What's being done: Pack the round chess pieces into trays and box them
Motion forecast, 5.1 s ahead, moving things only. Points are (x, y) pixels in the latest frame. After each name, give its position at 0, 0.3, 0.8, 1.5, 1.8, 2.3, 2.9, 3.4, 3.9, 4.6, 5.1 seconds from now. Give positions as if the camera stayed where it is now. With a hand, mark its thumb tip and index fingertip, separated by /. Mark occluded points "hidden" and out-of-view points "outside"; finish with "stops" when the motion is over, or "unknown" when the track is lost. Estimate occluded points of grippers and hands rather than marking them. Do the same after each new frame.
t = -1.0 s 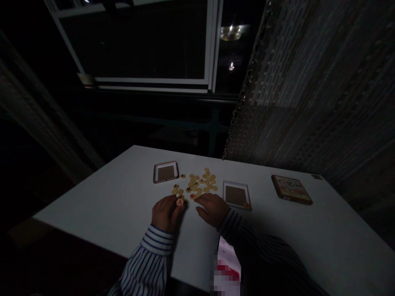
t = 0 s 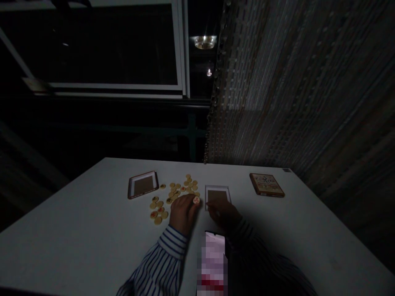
round wooden chess piece with red character: (196, 200) (203, 194) (207, 200) (211, 201) (216, 190) (219, 198) (221, 199) (222, 199) (222, 199) (226, 198) (222, 202)
left hand: (197, 204)/(196, 197) (204, 197)/(205, 191) (208, 204)/(208, 198) (212, 205)/(212, 199) (218, 193)/(216, 188) (220, 201)/(222, 197) (221, 203)/(223, 199) (221, 201)/(224, 199) (219, 199)/(221, 198) (207, 199)/(208, 195) (205, 201)/(208, 197)
right hand: (210, 208)/(206, 206) (220, 201)/(216, 202) (231, 195)/(226, 193) (232, 196)/(227, 194) (233, 196)/(228, 194) (233, 195)/(227, 195) (224, 199)/(219, 200) (226, 199)/(222, 198) (222, 199)/(220, 201) (228, 200)/(227, 197) (223, 204)/(223, 203)

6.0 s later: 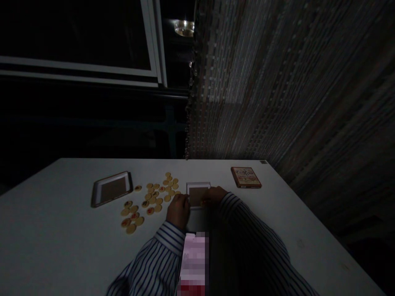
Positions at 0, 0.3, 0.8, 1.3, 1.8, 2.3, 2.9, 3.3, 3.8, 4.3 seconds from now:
right hand: (205, 204)/(203, 204) (205, 206)/(202, 205) (205, 205)/(203, 204) (211, 204)/(208, 202) (210, 204)/(208, 203) (212, 204)/(209, 203) (211, 204)/(209, 202) (205, 206)/(204, 203) (206, 206)/(205, 204) (215, 191)/(212, 190)

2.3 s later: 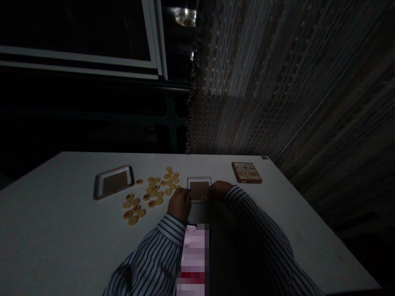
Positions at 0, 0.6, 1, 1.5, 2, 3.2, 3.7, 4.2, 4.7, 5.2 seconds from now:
left hand: (187, 194)/(191, 191) (187, 194)/(191, 191) (188, 194)/(191, 190) (188, 195)/(191, 191) (188, 194)/(191, 190) (189, 193)/(191, 190) (183, 188)/(184, 185) (154, 195)/(152, 190) (127, 204)/(124, 199) (118, 214)/(117, 208)
right hand: (212, 198)/(210, 197) (211, 198)/(210, 196) (206, 200)/(205, 197) (207, 200)/(205, 198) (216, 185)/(213, 185) (215, 186)/(213, 187) (215, 181)/(212, 179) (209, 183)/(206, 181) (193, 185)/(190, 182) (167, 197)/(165, 195)

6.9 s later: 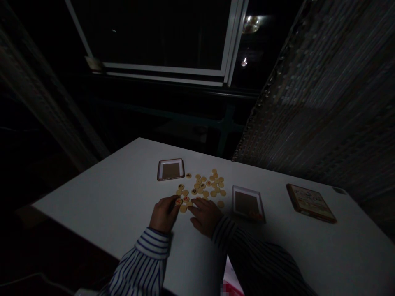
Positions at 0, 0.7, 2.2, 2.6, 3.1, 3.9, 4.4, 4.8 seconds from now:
round wooden chess piece with red character: (178, 202) (178, 200) (208, 200) (217, 199) (226, 189) (237, 201) stops
left hand: (179, 205)/(179, 197) (179, 204)/(175, 195) (209, 205)/(208, 195) (219, 203)/(218, 194) (227, 193)/(225, 185) (237, 204)/(235, 195) stops
right hand: (192, 221)/(187, 208) (193, 221)/(188, 208) (228, 207)/(224, 196) (234, 204)/(230, 195) (240, 201)/(235, 193) (242, 197)/(238, 195) stops

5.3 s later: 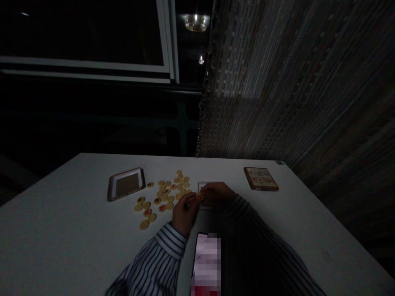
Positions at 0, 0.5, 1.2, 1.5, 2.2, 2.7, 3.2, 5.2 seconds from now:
round wooden chess piece with red character: (201, 197) (200, 196) (201, 196) (200, 196) (201, 196) (209, 194) (209, 201) hidden
left hand: (200, 200)/(196, 195) (199, 199)/(199, 194) (199, 199)/(199, 195) (197, 198)/(197, 194) (196, 198)/(196, 195) (199, 205)/(201, 200) (202, 210)/(203, 204) (201, 210)/(203, 208)
right hand: (202, 195)/(200, 194) (203, 197)/(201, 195) (203, 196)/(200, 194) (202, 200)/(198, 195) (201, 198)/(200, 195) (211, 198)/(208, 193) (209, 201)/(210, 200) unknown

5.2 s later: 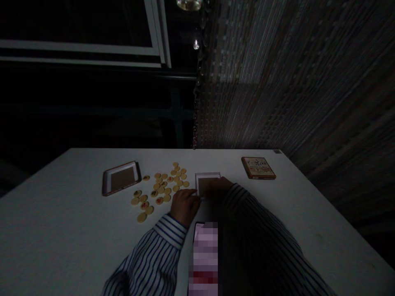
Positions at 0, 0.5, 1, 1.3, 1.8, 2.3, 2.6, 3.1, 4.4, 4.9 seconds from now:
left hand: (198, 201)/(200, 198) (198, 200)/(200, 198) (199, 200)/(200, 199) (198, 201)/(200, 199) (198, 201)/(200, 199) (198, 201)/(200, 199) (199, 201)/(200, 197) (190, 193)/(192, 190) (173, 199)/(175, 194) (173, 200)/(175, 196)

